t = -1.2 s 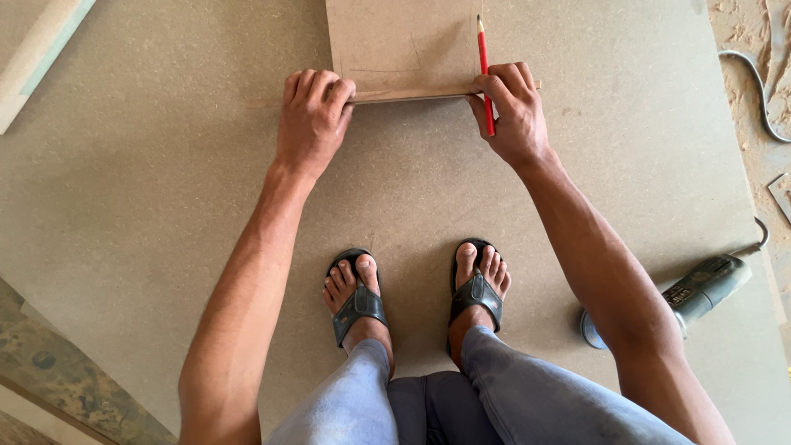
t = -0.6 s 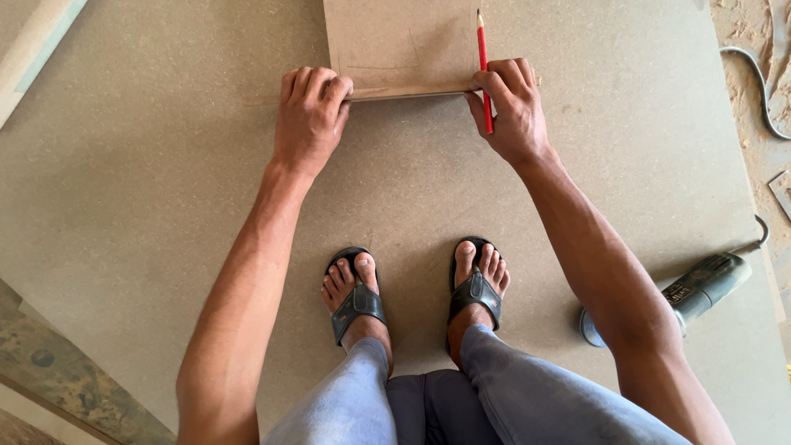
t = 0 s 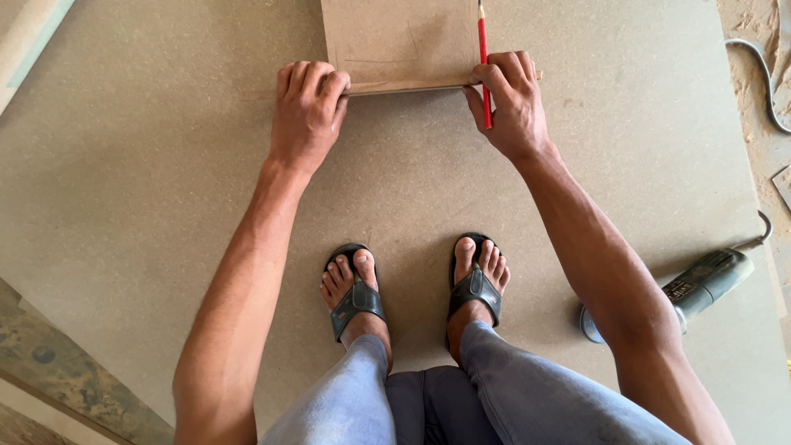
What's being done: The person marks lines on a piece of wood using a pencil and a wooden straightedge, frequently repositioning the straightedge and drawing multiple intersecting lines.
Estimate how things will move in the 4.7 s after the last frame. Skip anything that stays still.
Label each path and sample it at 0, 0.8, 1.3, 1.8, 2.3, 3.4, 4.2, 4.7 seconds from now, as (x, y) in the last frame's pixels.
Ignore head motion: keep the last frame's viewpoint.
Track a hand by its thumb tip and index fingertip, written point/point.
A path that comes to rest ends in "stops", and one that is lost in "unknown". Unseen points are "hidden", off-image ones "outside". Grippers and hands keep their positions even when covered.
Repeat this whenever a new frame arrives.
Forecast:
red pencil: (484, 66) (486, 67) (487, 69) (487, 69) (398, 48) (359, 64) (430, 20) (484, 68)
left hand: (348, 94)/(346, 82) (405, 125)/(407, 83) (388, 139)/(368, 87) (376, 143)/(354, 96) (363, 143)/(354, 97) (355, 146)/(354, 97) (356, 141)/(355, 97) (353, 134)/(351, 97)
right hand: (468, 89)/(476, 75) (469, 89)/(476, 76) (469, 89)/(477, 76) (466, 95)/(476, 80) (388, 56)/(383, 51) (352, 72)/(348, 68) (413, 25)/(397, 22) (466, 100)/(473, 90)

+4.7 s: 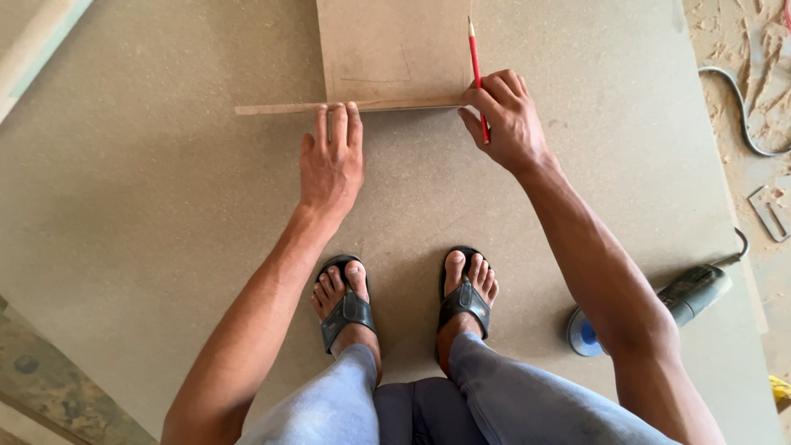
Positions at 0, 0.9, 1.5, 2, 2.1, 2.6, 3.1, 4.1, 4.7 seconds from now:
red pencil: (477, 80) (480, 81) (482, 79) (527, 54) (539, 42) (497, 59) (481, 61) (541, 91) (518, 94)
thin wooden straightedge: (383, 105) (380, 103) (383, 101) (384, 106) (385, 107) (382, 107) (379, 106) (511, 28) outside
left hand: (350, 142)/(349, 106) (372, 132)/(378, 102) (440, 144)/(453, 108) (429, 153)/(434, 134) (430, 151)/(434, 133) (431, 155)/(432, 135) (428, 154)/(431, 137) (370, 125)/(336, 79) (394, 88)/(361, 37)
right hand: (460, 111)/(467, 102) (460, 105)/(465, 97) (464, 102)/(468, 94) (520, 52)/(520, 39) (522, 47)/(522, 41) (487, 60)/(487, 63) (474, 63)/(474, 66) (516, 94)/(530, 90) (500, 82)/(503, 82)

